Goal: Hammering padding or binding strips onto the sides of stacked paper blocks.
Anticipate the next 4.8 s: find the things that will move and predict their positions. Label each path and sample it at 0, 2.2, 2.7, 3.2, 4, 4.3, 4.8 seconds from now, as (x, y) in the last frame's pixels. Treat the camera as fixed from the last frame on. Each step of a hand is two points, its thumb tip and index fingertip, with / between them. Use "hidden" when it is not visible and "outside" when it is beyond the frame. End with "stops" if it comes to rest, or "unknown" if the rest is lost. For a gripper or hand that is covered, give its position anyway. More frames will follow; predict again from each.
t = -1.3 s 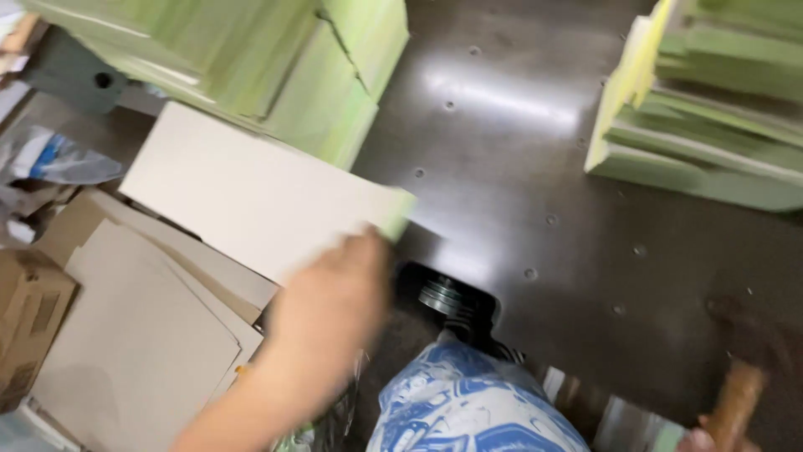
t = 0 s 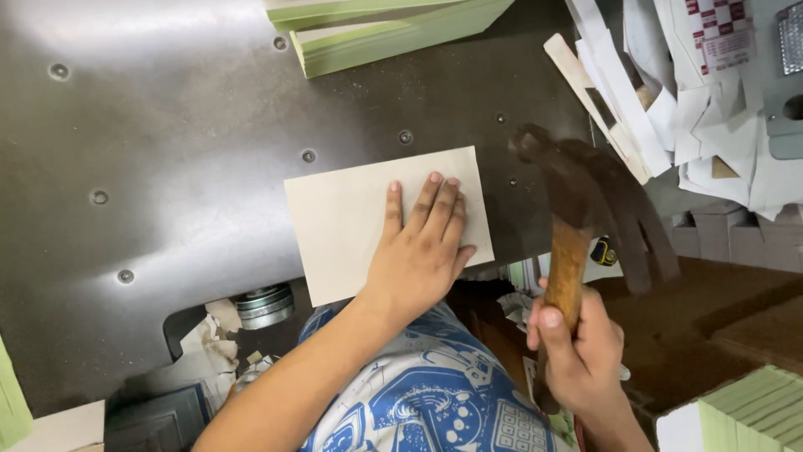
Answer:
claw hammer with wooden handle: (573, 245) outside hidden hidden (612, 266) (531, 234) (602, 255)
cream paper block with green edge: (65, 429) (65, 429) outside outside (379, 244) (386, 241) (390, 224)

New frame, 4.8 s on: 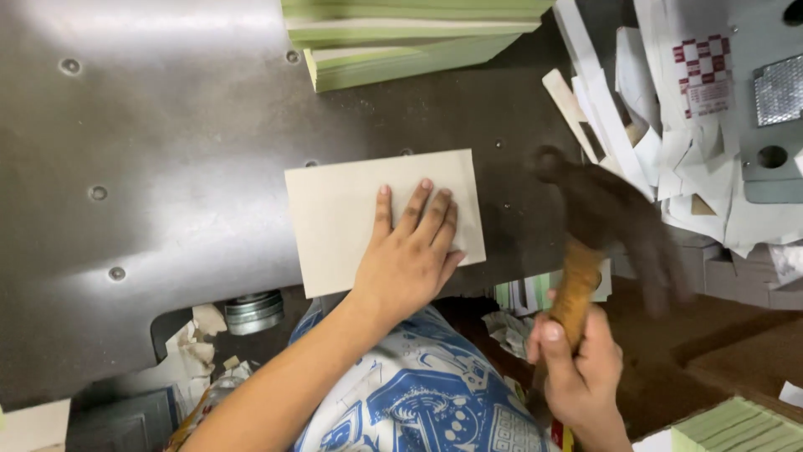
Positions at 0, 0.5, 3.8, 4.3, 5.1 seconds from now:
claw hammer with wooden handle: (583, 264) (576, 282) (503, 206) (530, 255) (534, 262)
cream paper block with green edge: (35, 428) (35, 428) outside (377, 208) (397, 227)
left hand: (459, 256)/(452, 207) (464, 251)/(455, 203) outside (446, 268)/(442, 227) (466, 264)/(456, 200)
right hand: (541, 319)/(543, 298) (532, 331)/(538, 308) (500, 291)/(500, 266) (513, 317)/(519, 301) (524, 314)/(536, 305)

